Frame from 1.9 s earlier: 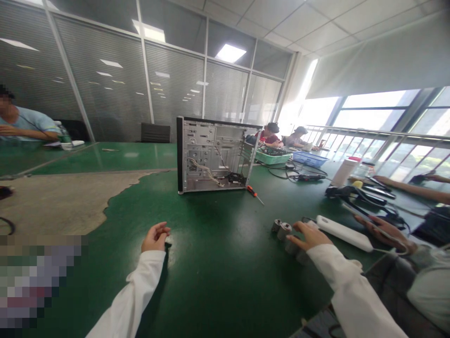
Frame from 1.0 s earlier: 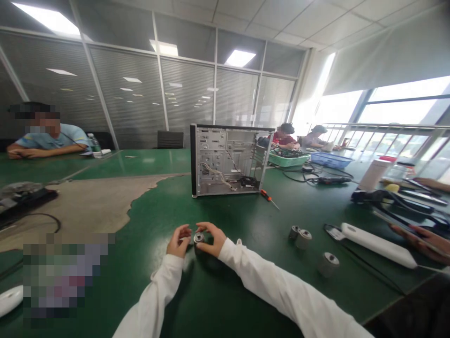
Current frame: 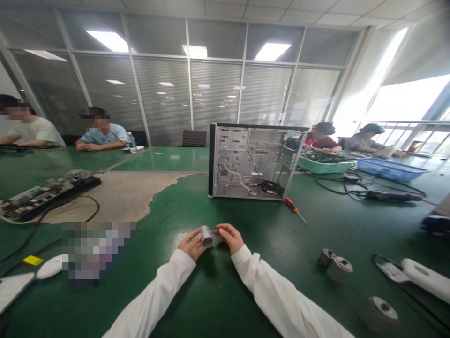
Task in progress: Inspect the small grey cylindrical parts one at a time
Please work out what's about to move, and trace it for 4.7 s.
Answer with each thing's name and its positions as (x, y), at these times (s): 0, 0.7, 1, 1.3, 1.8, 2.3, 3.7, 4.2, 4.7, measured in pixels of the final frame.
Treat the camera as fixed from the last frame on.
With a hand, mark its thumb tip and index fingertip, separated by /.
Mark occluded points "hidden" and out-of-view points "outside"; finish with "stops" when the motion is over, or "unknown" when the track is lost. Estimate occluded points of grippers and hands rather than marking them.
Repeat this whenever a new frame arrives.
small grey metal cylinder: (206, 236) (204, 235) (203, 235) (204, 236) (207, 239) (207, 238) (202, 237) (210, 249) (280, 277)
left hand: (203, 235)/(202, 229) (203, 234)/(199, 227) (207, 239)/(205, 229) (205, 240)/(204, 228) (208, 247)/(205, 228) (207, 248)/(205, 229) (197, 249)/(197, 227) (203, 252)/(206, 228) (213, 249)/(213, 231)
right hand: (220, 230)/(218, 228) (215, 239)/(214, 228) (214, 239)/(214, 229) (215, 237)/(214, 229) (215, 237)/(214, 228) (210, 236)/(208, 232) (234, 240)/(223, 235) (213, 260)/(207, 239) (281, 284)/(274, 267)

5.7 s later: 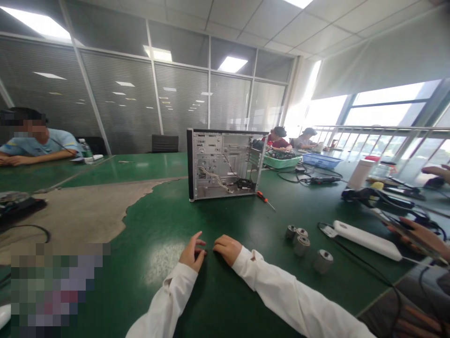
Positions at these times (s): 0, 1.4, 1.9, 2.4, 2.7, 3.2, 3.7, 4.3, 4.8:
small grey metal cylinder: (323, 261) hidden hidden (309, 264) (232, 252) (210, 240) (201, 240) (200, 241) (192, 236)
left hand: (202, 252)/(202, 234) (202, 248)/(201, 233) (203, 248)/(201, 233) (203, 249)/(201, 233) (198, 250)/(198, 233) (205, 249)/(199, 231) (200, 246)/(201, 233) (198, 244)/(192, 232) (189, 238)/(182, 230)
right hand: (217, 249)/(211, 254) (318, 243)/(311, 233) (321, 249)/(309, 234) (309, 264)/(304, 246) (236, 260)/(228, 232) (214, 253)/(211, 226) (208, 241)/(208, 225) (208, 243)/(205, 228) (207, 246)/(204, 229)

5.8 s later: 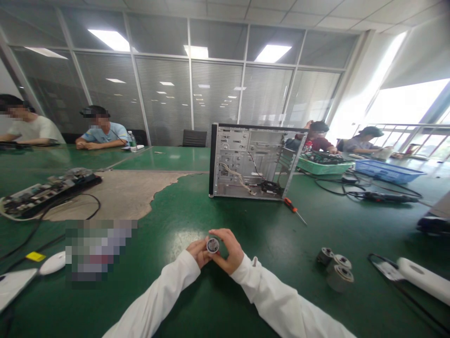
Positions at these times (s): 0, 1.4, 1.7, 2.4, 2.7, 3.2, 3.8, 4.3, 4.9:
small grey metal cylinder: (212, 245) (215, 242) (211, 238) (205, 235) (202, 236) (206, 240) (207, 245) (210, 243) (210, 243)
left hand: (210, 237)/(215, 241) (222, 253)/(213, 234) (209, 236)/(208, 235) (203, 231)/(202, 232) (207, 245)/(198, 225) (208, 249)/(203, 227) (210, 248)/(210, 238) (214, 253)/(211, 241) (214, 252)/(211, 240)
right hand: (214, 255)/(212, 233) (219, 236)/(220, 227) (221, 231)/(218, 225) (220, 234)/(218, 229) (222, 232)/(219, 228) (221, 234)/(218, 230) (219, 238)/(216, 233) (215, 242)/(213, 235) (214, 234)/(213, 233)

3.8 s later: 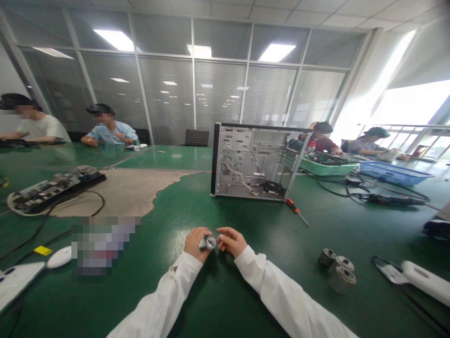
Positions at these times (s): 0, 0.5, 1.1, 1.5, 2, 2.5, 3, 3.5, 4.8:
small grey metal cylinder: (209, 243) (212, 241) (212, 241) (203, 236) (203, 237) (206, 238) (216, 246) (295, 307) (373, 308)
left hand: (211, 246)/(211, 236) (216, 251)/(212, 240) (215, 250)/(213, 238) (207, 241)/(202, 230) (205, 243)/(201, 230) (201, 248)/(204, 230) (208, 250)/(216, 242) (214, 249)/(220, 246) (211, 246)/(216, 242)
right hand: (220, 236)/(218, 232) (216, 240)/(215, 233) (216, 233)/(214, 231) (222, 242)/(222, 239) (223, 245)/(220, 237) (223, 243)/(219, 230) (217, 254)/(214, 236) (299, 318)/(299, 288) (287, 272)/(278, 267)

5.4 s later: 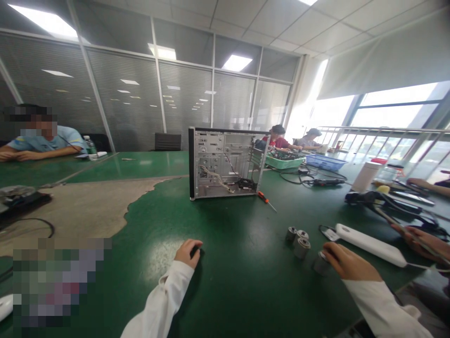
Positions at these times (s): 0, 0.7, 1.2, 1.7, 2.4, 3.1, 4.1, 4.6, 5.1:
small grey metal cylinder: (302, 248) (300, 247) (300, 248) (261, 250) (197, 240) (196, 240) (197, 245) (198, 244) (192, 239)
left hand: (197, 250)/(202, 246) (197, 250)/(203, 246) (197, 250)/(202, 247) (197, 251)/(202, 246) (197, 249)/(193, 230) (196, 241)/(188, 232) (193, 238)/(193, 239) (197, 238)/(198, 242) (180, 233)/(200, 242)
right hand: (324, 254)/(324, 251) (307, 250)/(308, 240) (300, 250)/(300, 241) (263, 253)/(259, 243) (206, 249)/(204, 225) (207, 242)/(205, 228) (204, 251)/(204, 229) (203, 248)/(203, 231) (208, 237)/(205, 229)

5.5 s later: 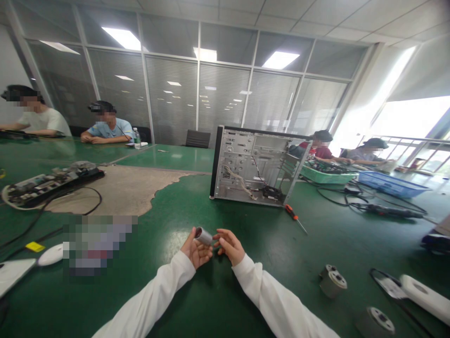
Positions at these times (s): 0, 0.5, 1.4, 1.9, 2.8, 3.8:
small grey metal cylinder: (205, 237) (208, 242) (211, 242) (216, 240) (218, 240) (209, 242)
left hand: (196, 228)/(211, 241) (215, 253)/(204, 231) (210, 252)/(210, 229) (211, 252)/(214, 232) (209, 251)/(211, 229) (204, 255)/(206, 234)
right hand: (221, 240)/(218, 232) (218, 245)/(218, 231) (214, 251)/(220, 232) (220, 239)/(225, 234) (216, 249)/(222, 231) (215, 243)/(210, 233)

